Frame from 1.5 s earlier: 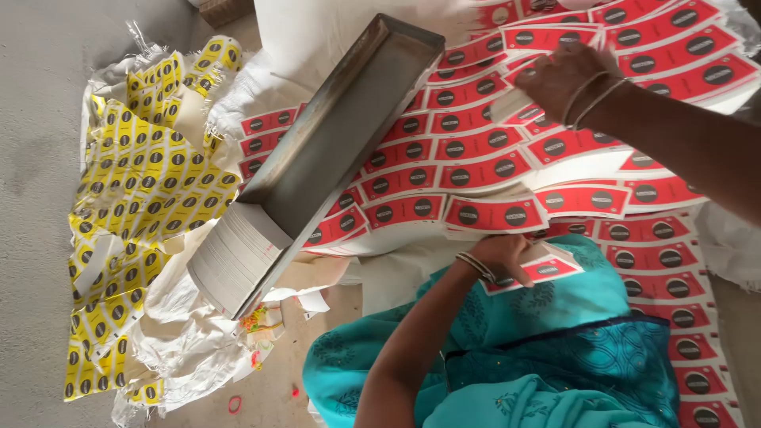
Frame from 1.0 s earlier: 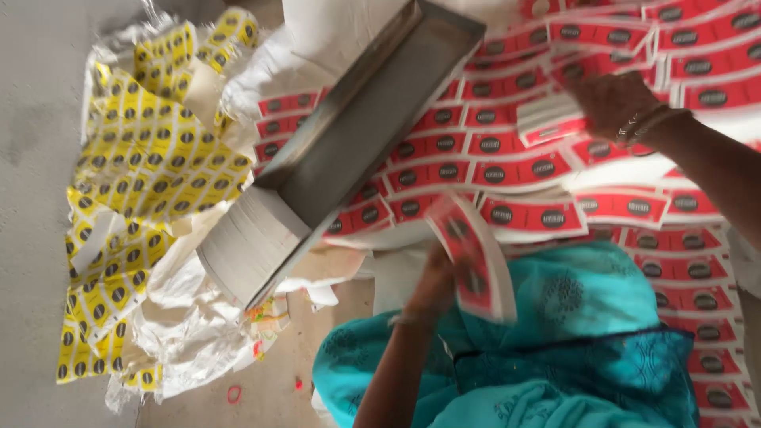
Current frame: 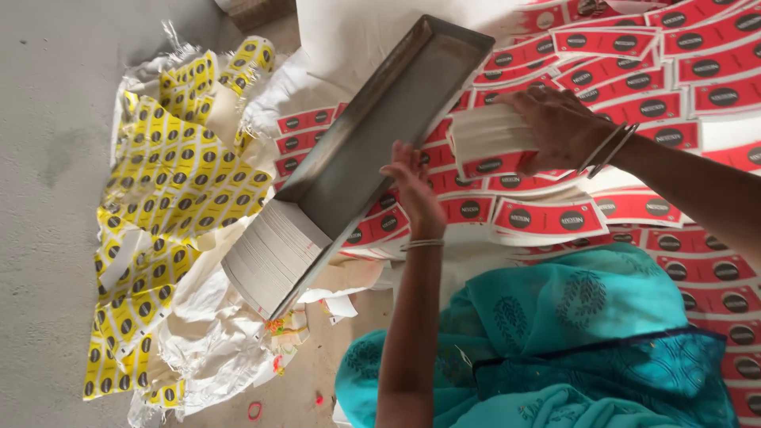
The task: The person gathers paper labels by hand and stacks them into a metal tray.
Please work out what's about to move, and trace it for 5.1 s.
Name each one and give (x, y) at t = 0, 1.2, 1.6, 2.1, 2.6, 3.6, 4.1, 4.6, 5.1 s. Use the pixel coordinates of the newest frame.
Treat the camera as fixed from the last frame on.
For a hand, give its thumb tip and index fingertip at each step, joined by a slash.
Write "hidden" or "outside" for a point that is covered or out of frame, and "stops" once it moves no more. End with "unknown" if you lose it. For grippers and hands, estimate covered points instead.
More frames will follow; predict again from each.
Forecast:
stack of red paper labels: (493, 140) (476, 136) (470, 145) (479, 121) (472, 135) (313, 162) (312, 190) stops
left hand: (388, 167)/(405, 142) (475, 173)/(459, 96) (472, 171)/(450, 112) (486, 158)/(454, 94) (478, 164)/(433, 98) (263, 232)/(212, 213) (333, 226)/(294, 196) (338, 224)/(306, 193) (330, 213)/(312, 185)
right hand: (518, 178)/(503, 104) (484, 159)/(477, 86) (478, 166)/(480, 89) (489, 128)/(475, 93) (508, 170)/(489, 117) (331, 189)/(343, 136) (327, 203)/(333, 188) (340, 218)/(328, 170) (343, 208)/(332, 177)

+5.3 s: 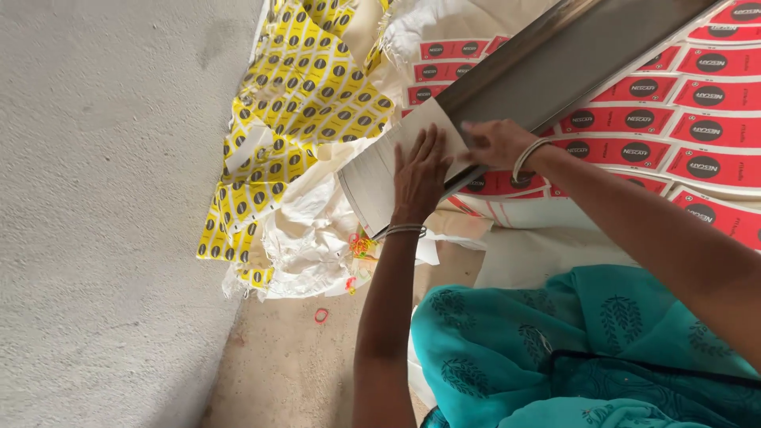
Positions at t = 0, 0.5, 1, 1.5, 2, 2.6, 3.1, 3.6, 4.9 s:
left hand: (451, 158)/(442, 129) (504, 170)/(504, 149) outside outside outside outside outside outside outside
right hand: (462, 163)/(464, 126) (466, 167)/(463, 123) outside outside outside outside outside outside outside

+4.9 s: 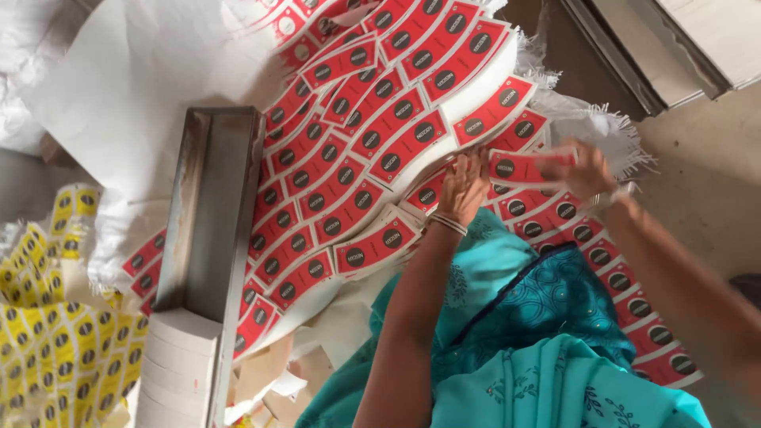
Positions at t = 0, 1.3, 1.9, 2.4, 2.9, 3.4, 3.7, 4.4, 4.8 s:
stack of red paper labels: (531, 169) (530, 225) (548, 232) (380, 243) (330, 197) (298, 205) stops
bunch of red paper labels: hidden hidden hidden hidden hidden hidden hidden (465, 254) (381, 302)
single red paper label: hidden hidden hidden hidden hidden hidden (335, 187) (357, 191) (391, 176)
left hand: (478, 173)/(482, 148) (495, 176)/(508, 153) (490, 199)/(469, 170) (385, 225)/(381, 210) (333, 179)/(331, 171) (369, 260)/(357, 225) (367, 258)/(343, 224) (363, 264)/(338, 226) (369, 300)/(380, 280)
right hand: (543, 164)/(553, 155) (525, 226)/(519, 219) (538, 237)/(531, 214) (427, 231)/(425, 207) (419, 221)/(423, 205) (406, 217)/(428, 197) (398, 201)/(407, 178) (479, 256)/(471, 216) (409, 227)/(406, 220)

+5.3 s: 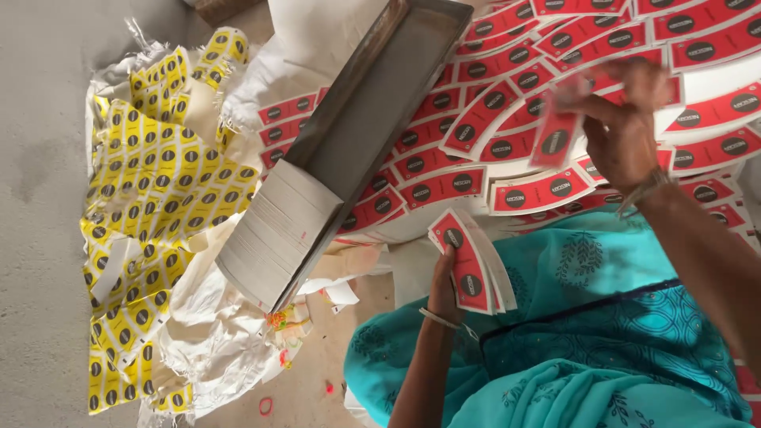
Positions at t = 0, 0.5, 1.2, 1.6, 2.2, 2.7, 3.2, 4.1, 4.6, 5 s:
stack of red paper labels: (480, 118) (480, 118) (495, 131) (492, 121) (505, 133) (511, 139) (531, 135) (500, 97) (494, 101) (502, 104)
bunch of red paper labels: (472, 262) (458, 263) (453, 247) (444, 259) (449, 269) (455, 269) (471, 231) hidden hidden hidden
single red paper label: (559, 122) (506, 81) (508, 123) hidden hidden hidden hidden hidden hidden hidden
left hand: (449, 246)/(468, 240) (435, 249)/(455, 245) (423, 239)/(447, 228) (413, 254)/(435, 241) (417, 263)/(438, 252) (423, 262)/(445, 253) (445, 226)/(456, 210) (471, 112)/(449, 72) (488, 146)/(465, 67) (487, 160)/(459, 78)
right hand: (585, 127)/(571, 113) (497, 70)/(488, 56) (499, 144)/(475, 96) (499, 128)/(482, 95) (513, 149)/(472, 116) (516, 155)/(481, 108) (521, 145)/(516, 115) (528, 140)/(508, 62) (519, 137)/(491, 67) (529, 98)/(553, 42)

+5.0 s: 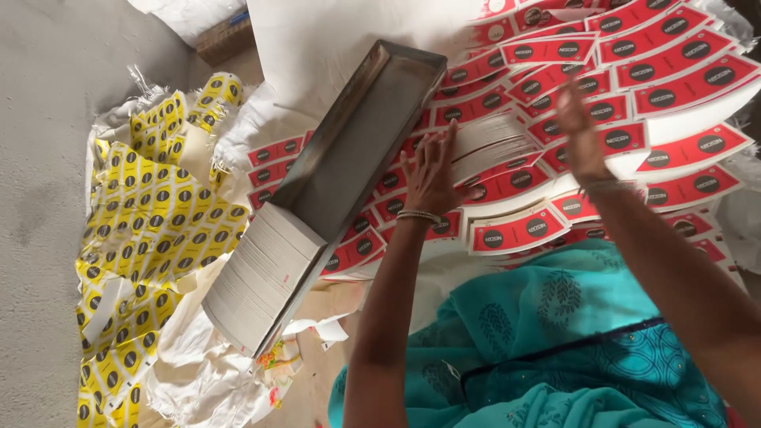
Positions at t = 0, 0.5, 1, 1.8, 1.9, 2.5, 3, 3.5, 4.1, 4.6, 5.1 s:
stack of red paper labels: (492, 147) (478, 162) (479, 158) (468, 175) (452, 187) (459, 171) (356, 195) (306, 195) (307, 209) (312, 202) (308, 203)
left hand: (480, 198)/(452, 121) (473, 200)/(442, 132) (476, 197)/(447, 132) (472, 205)/(427, 148) (476, 207)/(417, 152) (462, 197)/(413, 139) (361, 225)/(288, 177) (263, 262)/(235, 246) (339, 250)/(306, 224) (340, 234)/(309, 211) (338, 236)/(303, 211)
right hand: (520, 139)/(542, 88) (500, 186)/(478, 131) (516, 180)/(485, 139) (493, 195)/(463, 144) (473, 191)/(444, 152) (496, 196)/(472, 140) (407, 214)/(388, 161) (310, 213)/(320, 160) (340, 211)/(331, 177) (328, 197)/(321, 174) (354, 213)/(328, 186)

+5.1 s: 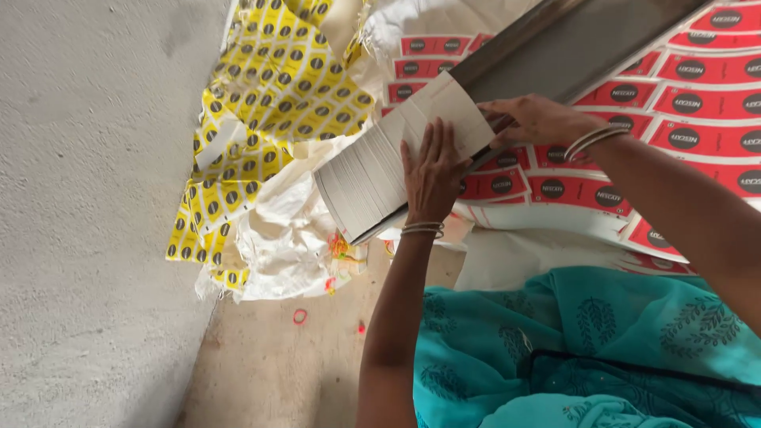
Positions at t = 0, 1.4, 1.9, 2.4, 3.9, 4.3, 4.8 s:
stack of red paper labels: (458, 115) (477, 109) (482, 99) (482, 99) (482, 99) (482, 99) hidden
left hand: (469, 162)/(446, 123) (485, 149)/(470, 108) (709, 190)/(734, 143) outside (755, 92)/outside outside outside
right hand: (495, 145)/(476, 108) (505, 157)/(497, 109) outside outside outside outside outside

